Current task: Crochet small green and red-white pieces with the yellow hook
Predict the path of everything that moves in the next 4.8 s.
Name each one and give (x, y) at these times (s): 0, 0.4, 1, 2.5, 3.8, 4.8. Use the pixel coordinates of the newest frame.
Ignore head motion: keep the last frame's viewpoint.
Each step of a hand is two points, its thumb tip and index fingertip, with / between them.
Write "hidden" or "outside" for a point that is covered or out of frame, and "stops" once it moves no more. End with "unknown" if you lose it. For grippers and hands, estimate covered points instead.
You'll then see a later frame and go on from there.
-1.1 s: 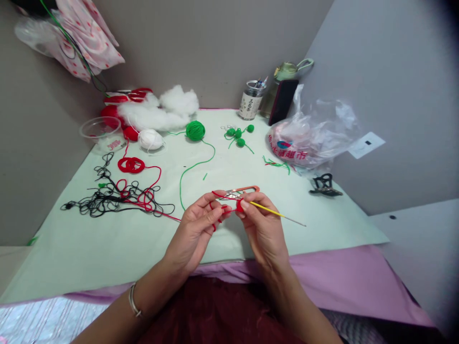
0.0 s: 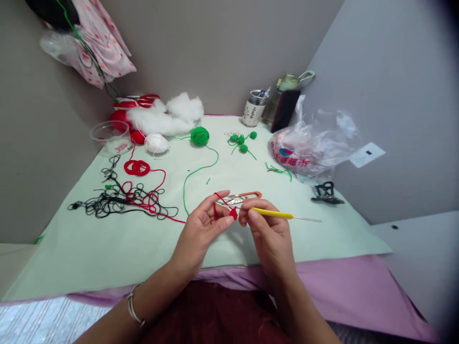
yellow crochet hook: (275, 214) (268, 251) (289, 221) stops
small red crochet piece: (234, 214) (233, 225) (233, 220) (231, 216) (235, 221) (232, 216)
right hand: (248, 210)/(244, 207) (242, 220)/(233, 212) (260, 216)/(246, 218) (261, 212)/(250, 213) (257, 216)/(245, 214) (257, 214)/(248, 212)

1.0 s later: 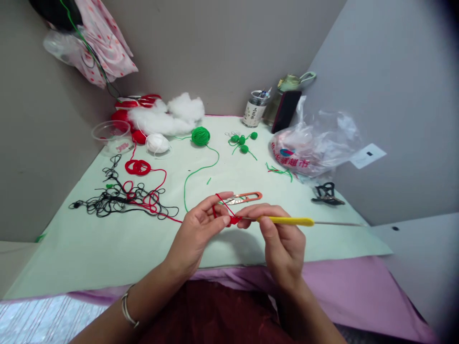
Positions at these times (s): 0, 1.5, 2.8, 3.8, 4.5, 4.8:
yellow crochet hook: (290, 221) (289, 220) (289, 220) (290, 221) (277, 218) (308, 201)
small red crochet piece: (234, 220) (232, 216) (236, 221) (233, 215) (242, 221) (302, 224)
left hand: (234, 214)/(233, 194) (235, 210)/(233, 196) (238, 216)/(235, 194) (237, 210)/(237, 195) (249, 221)/(247, 201) (192, 217)/(202, 207)
right hand: (261, 216)/(247, 218) (262, 212)/(251, 213) (258, 216)/(246, 214) (258, 214)/(249, 212) (250, 211)/(243, 212) (299, 204)/(293, 211)

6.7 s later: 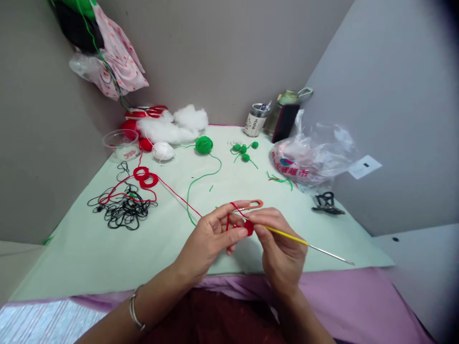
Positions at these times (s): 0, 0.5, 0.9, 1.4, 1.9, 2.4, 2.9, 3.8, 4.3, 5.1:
yellow crochet hook: (290, 237) (289, 248) (294, 235) (297, 232) (285, 228) (287, 231) (286, 236) (292, 224) (293, 225) (270, 245)
small red crochet piece: (247, 227) (243, 222) (236, 225) (237, 221) (244, 225) (244, 223) (240, 223) (236, 223) (237, 223) (240, 227)
loose red yarn: (146, 178) (147, 179) (147, 178) (149, 180) (150, 181) (152, 180) (151, 181) (153, 184) stops
left hand: (254, 229)/(254, 202) (245, 221)/(247, 204) (241, 220)/(241, 202) (243, 219)/(243, 203) (248, 225)/(251, 206) (231, 216)/(239, 210) (233, 217)/(235, 206) (239, 216)/(241, 202) (240, 218)/(243, 201) (248, 223)/(240, 195)
right hand: (254, 222)/(249, 220) (252, 225)/(247, 218) (260, 226)/(247, 225) (264, 223)/(254, 223) (256, 220)/(246, 221) (256, 219)/(248, 220) (253, 223)/(245, 221) (269, 218)/(260, 219) (269, 218)/(261, 218) (247, 225)/(240, 220)

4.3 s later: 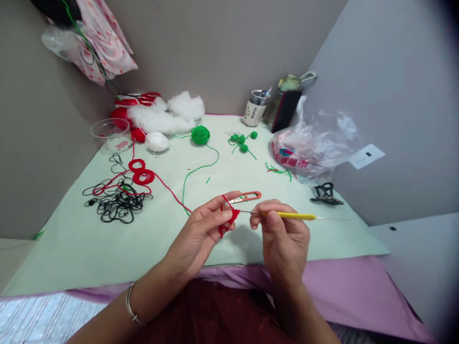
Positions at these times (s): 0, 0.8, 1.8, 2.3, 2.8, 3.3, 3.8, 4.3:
yellow crochet hook: (293, 216) (268, 237) (285, 223) (295, 219) (292, 214) (285, 216) (286, 209) (277, 228)
loose red yarn: (143, 174) (144, 175) (146, 178) (149, 177) stops
left hand: (237, 209)/(240, 192) (246, 215)/(238, 186) (243, 216)/(243, 197) (239, 208)/(239, 194) (240, 210)/(242, 196) (242, 212)/(237, 190) (239, 212)/(240, 196) (245, 216)/(234, 187)
right hand: (268, 209)/(259, 210) (244, 217)/(237, 211) (256, 215)/(246, 214) (264, 212)/(254, 211) (265, 208)/(256, 209) (256, 210)/(249, 211) (268, 206)/(259, 208) (246, 216)/(238, 212)

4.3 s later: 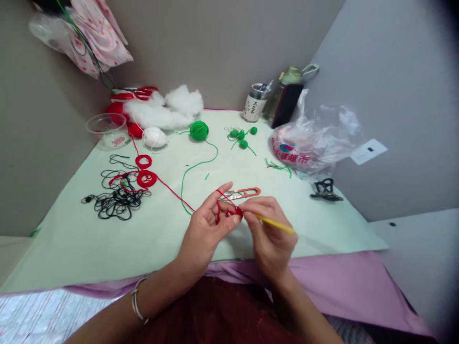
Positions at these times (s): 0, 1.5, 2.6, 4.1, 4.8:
yellow crochet hook: (276, 225) (285, 216) (279, 205) (265, 222) (267, 222)
left hand: (243, 212)/(233, 183) (239, 212)/(231, 189) (237, 216)/(228, 187) (235, 211)/(235, 195) (238, 213)/(240, 196)
right hand: (245, 213)/(237, 208) (255, 209)/(246, 208) (260, 203)/(251, 206) (235, 213)/(240, 214) (237, 212)/(243, 213)

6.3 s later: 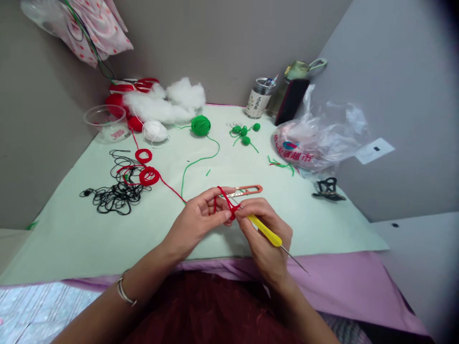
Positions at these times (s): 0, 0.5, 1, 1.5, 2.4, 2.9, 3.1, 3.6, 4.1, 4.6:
yellow crochet hook: (266, 231) (264, 227) (268, 223) (271, 225) (272, 221) (276, 221) (276, 221) (275, 228) stops
left hand: (236, 212)/(238, 193) (235, 217)/(239, 194) (236, 222)/(242, 198) (238, 213)/(243, 194) (238, 209)/(242, 193) (235, 202)/(242, 192) (234, 203)/(235, 187) (231, 197)/(229, 182) (235, 197)/(236, 184) (232, 207)/(231, 189)
right hand: (238, 212)/(237, 217) (237, 213)/(238, 218) (234, 217)/(243, 219) (238, 214)/(245, 218) (239, 211)/(247, 214) (243, 210)/(251, 213) (242, 210)/(250, 213) (243, 208)/(248, 213) (241, 210)/(244, 214) (242, 204)/(246, 211)

